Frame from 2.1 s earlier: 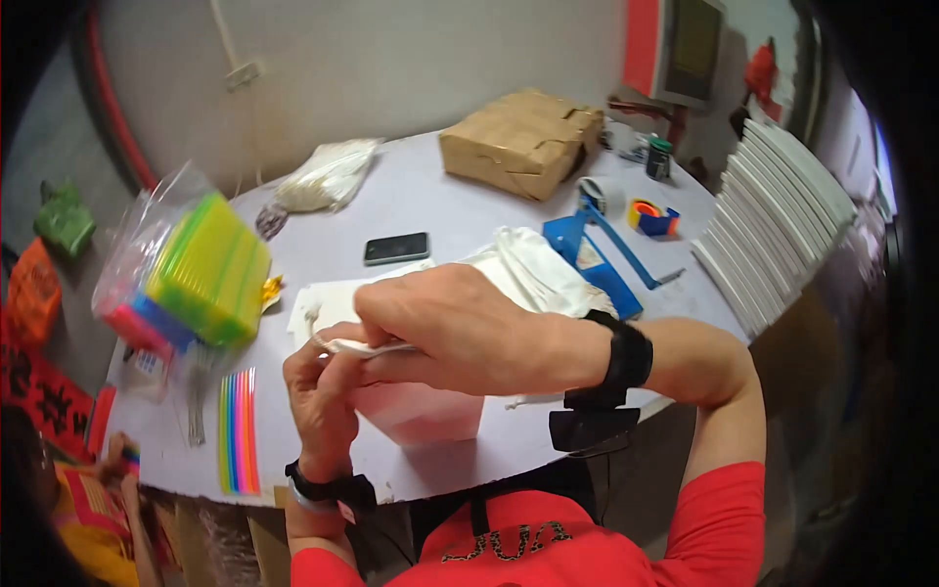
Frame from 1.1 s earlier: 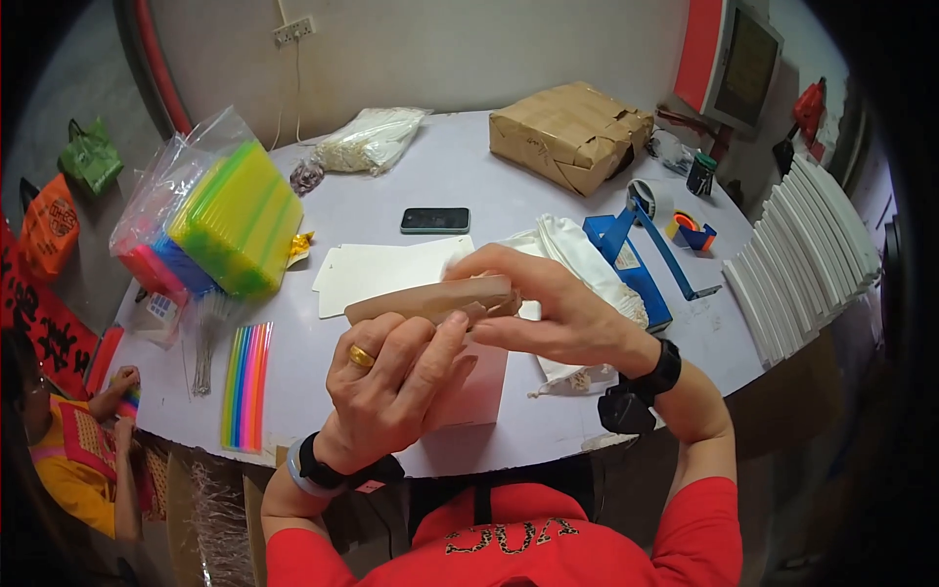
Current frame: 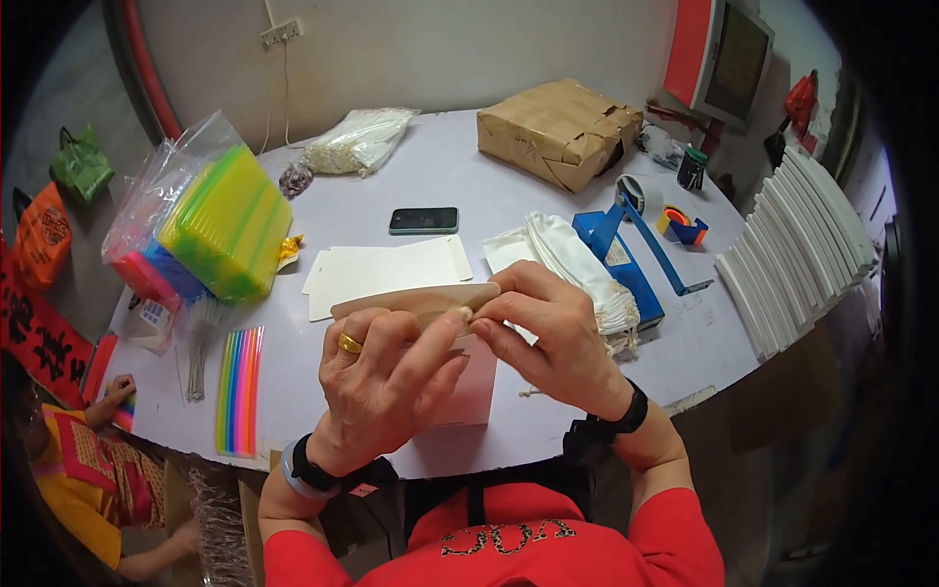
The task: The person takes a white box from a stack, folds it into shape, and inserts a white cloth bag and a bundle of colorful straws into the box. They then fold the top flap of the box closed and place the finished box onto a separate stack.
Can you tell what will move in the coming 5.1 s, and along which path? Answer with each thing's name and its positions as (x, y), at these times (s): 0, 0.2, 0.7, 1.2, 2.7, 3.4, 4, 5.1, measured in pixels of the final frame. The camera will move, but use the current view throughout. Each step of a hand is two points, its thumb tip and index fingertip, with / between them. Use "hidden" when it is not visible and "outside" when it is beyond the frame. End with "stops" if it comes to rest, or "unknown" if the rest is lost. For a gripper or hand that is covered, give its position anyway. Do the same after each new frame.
white cardboard box: (464, 376) (462, 378) (427, 376) (426, 382) (431, 382) (433, 370) (438, 368) (429, 377)
white cloth drawstring bag: (458, 320) (436, 332) (410, 330) (415, 338) (424, 348) hidden hidden hidden
left hand: (455, 356)/(459, 317) (447, 356)/(457, 319) (342, 350)/(343, 330) (361, 348)/(355, 333) (386, 349)/(366, 340) (387, 338)/(367, 337) (381, 337)/(368, 332) (404, 373)/(404, 361)
right hand: (481, 328)/(487, 317) (478, 335)/(478, 315) (467, 324)/(455, 306) (472, 327)/(461, 310) (494, 348)/(464, 327) (480, 341)/(457, 324) (496, 326)/(451, 316) (464, 367)/(456, 353)

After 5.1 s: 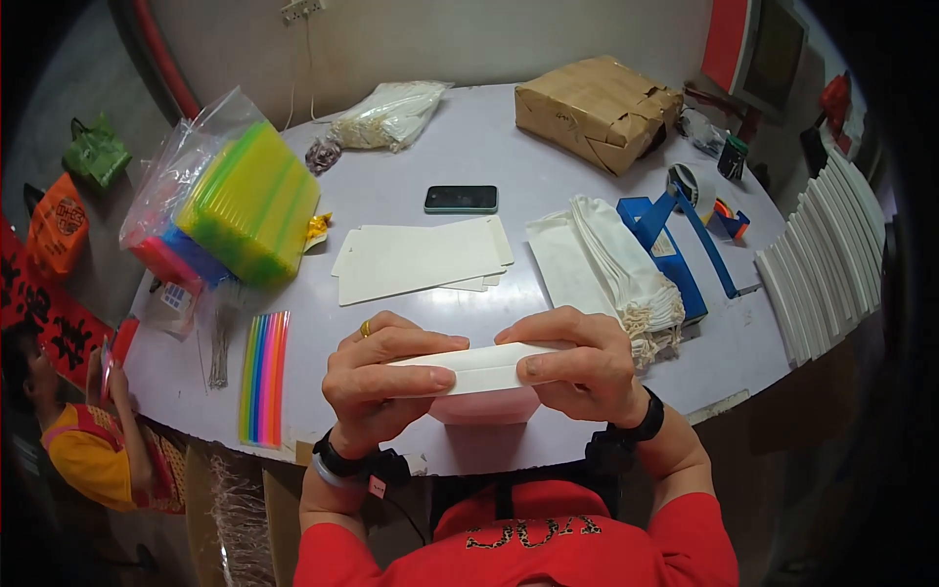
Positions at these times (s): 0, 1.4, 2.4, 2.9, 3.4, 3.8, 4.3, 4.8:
white cardboard box: (483, 392) (479, 395) (464, 381) (467, 391) (479, 402) (486, 401) (491, 359) (481, 345)
left hand: (453, 385)/(455, 375) (441, 366)/(454, 344) (400, 390)/(405, 367) (421, 407)/(419, 383) (465, 420)/(463, 391) (465, 401)/(465, 382) (476, 343)/(447, 317) (476, 342)/(437, 322)
right hand: (519, 379)/(516, 368) (518, 359)/(522, 342) (523, 414)/(515, 371) (521, 411)/(515, 384) (515, 416)/(516, 392) (510, 406)/(516, 382) (519, 327)/(515, 299) (515, 324)/(504, 300)

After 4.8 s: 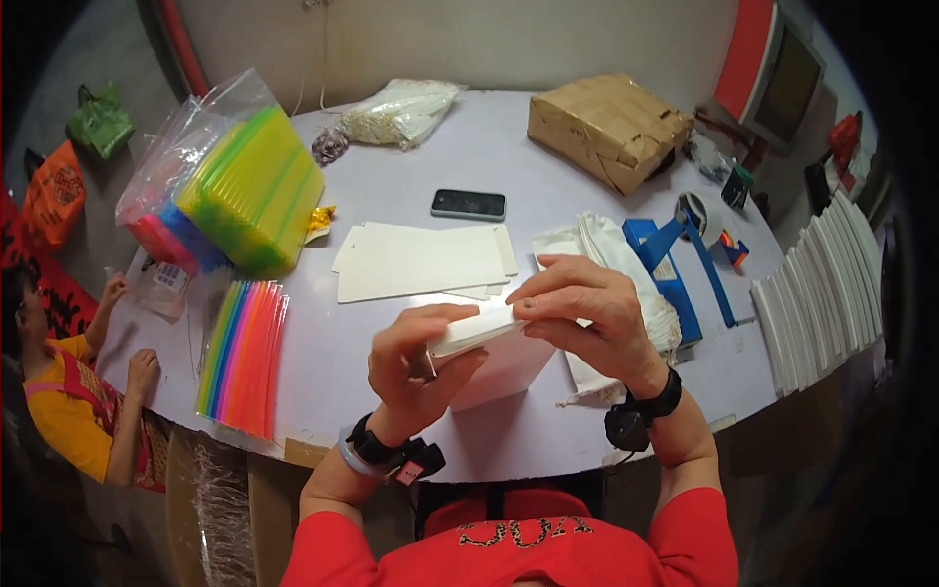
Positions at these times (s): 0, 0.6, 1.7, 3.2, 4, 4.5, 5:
white cardboard box: (494, 360) (486, 367) (501, 339) (531, 366) (545, 377) (541, 366) (541, 359)
left hand: (487, 354)/(454, 334) (480, 365)/(423, 344) (436, 295)/(429, 283) (517, 340)/(509, 322) (501, 339)/(511, 329) (481, 327)/(485, 319) (487, 308)/(486, 299)
right hand: (529, 340)/(522, 316) (487, 336)/(478, 314) (474, 271)/(467, 264) (542, 331)/(536, 303) (541, 346)/(549, 314) (728, 289)/(729, 302) (750, 315)/(748, 325)

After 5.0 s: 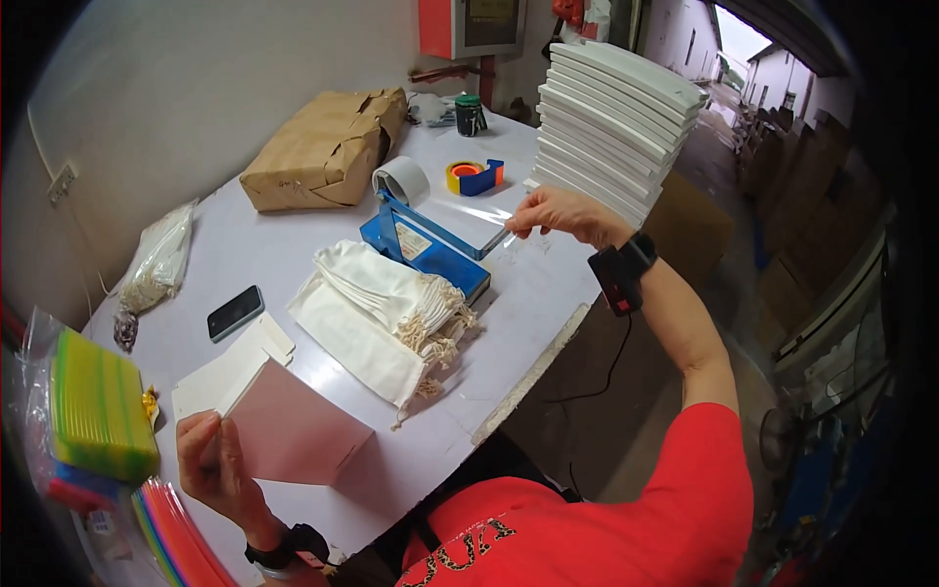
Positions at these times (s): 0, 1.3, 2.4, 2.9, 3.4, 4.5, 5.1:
white cardboard box: (295, 430) (261, 443) (271, 449) (274, 459) (227, 419) (641, 57) (634, 63)
strip of clear tape: (489, 217) (236, 396) (242, 405) (240, 423) hidden hidden hidden
left hand: (225, 422)/(215, 419) (219, 419)/(221, 407) (251, 430)/(204, 409) (257, 434)/(214, 413) (133, 443)/(136, 421) (325, 330)/(333, 324) (321, 339)/(328, 334)
right hand: (506, 227)/(514, 236) (260, 415)/(249, 407) (252, 393)/(240, 291) (268, 423)/(227, 406) (376, 396)/(354, 342) (690, 71)/(689, 82) (681, 80)/(695, 85)

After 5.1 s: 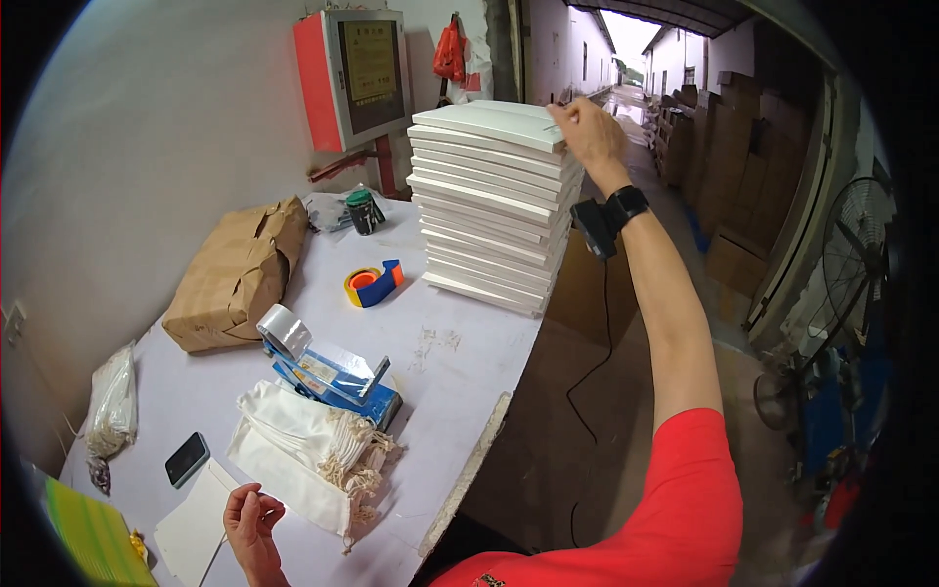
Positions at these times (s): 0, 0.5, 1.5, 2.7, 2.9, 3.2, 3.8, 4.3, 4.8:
white cardboard box: (194, 528) (193, 527) (198, 559) outside outside outside outside (217, 572) (221, 586)
left hand: (248, 493)/(254, 486) (236, 526)/(225, 520) (204, 582)/(180, 573) (287, 576)/(292, 584) (288, 567)/(286, 567) (296, 586)/(278, 572) outside outside outside
right hand: (549, 119)/(567, 118) (373, 460)/(357, 450) (240, 508)/(236, 501) (316, 574)/(285, 544) outside/(285, 569) outside/(290, 567) (312, 576)/(278, 545) (221, 520)/(185, 472) (234, 538)/(200, 521)

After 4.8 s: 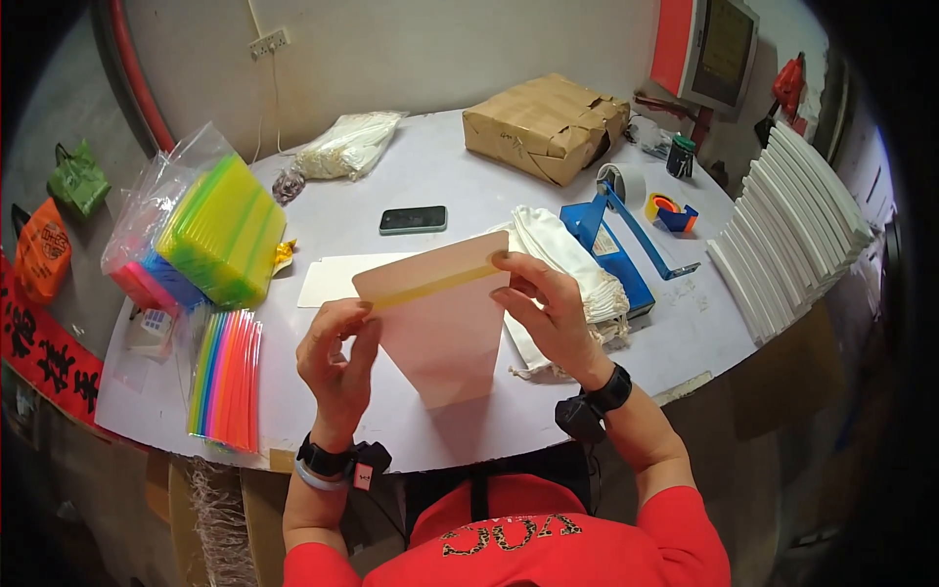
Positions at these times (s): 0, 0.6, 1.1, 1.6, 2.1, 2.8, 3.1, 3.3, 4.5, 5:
white cardboard box: (443, 320) (431, 330) (428, 334) (425, 334) (436, 329) (444, 325) (438, 322) (448, 318) (426, 327) (442, 349)
strip of clear tape: hidden hidden hidden hidden hidden (682, 258) (673, 281) (658, 280) (414, 270) (428, 338)
left hand: (376, 319)/(359, 296) (373, 306)/(364, 293) (380, 308)/(377, 294) (385, 324)/(380, 305) (360, 305)/(357, 296) (354, 290)/(353, 280) (352, 290)/(348, 279) (376, 288)/(371, 275) (391, 295)/(382, 278) (412, 357)/(390, 336)
right hand: (502, 291)/(497, 251) (480, 294)/(482, 274) (473, 293)/(467, 275) (482, 302)/(473, 285) (581, 234)/(587, 210) (695, 257)/(696, 267) (678, 287)/(674, 297) (649, 343)/(651, 344) (439, 259)/(454, 247) (440, 335)/(458, 314)

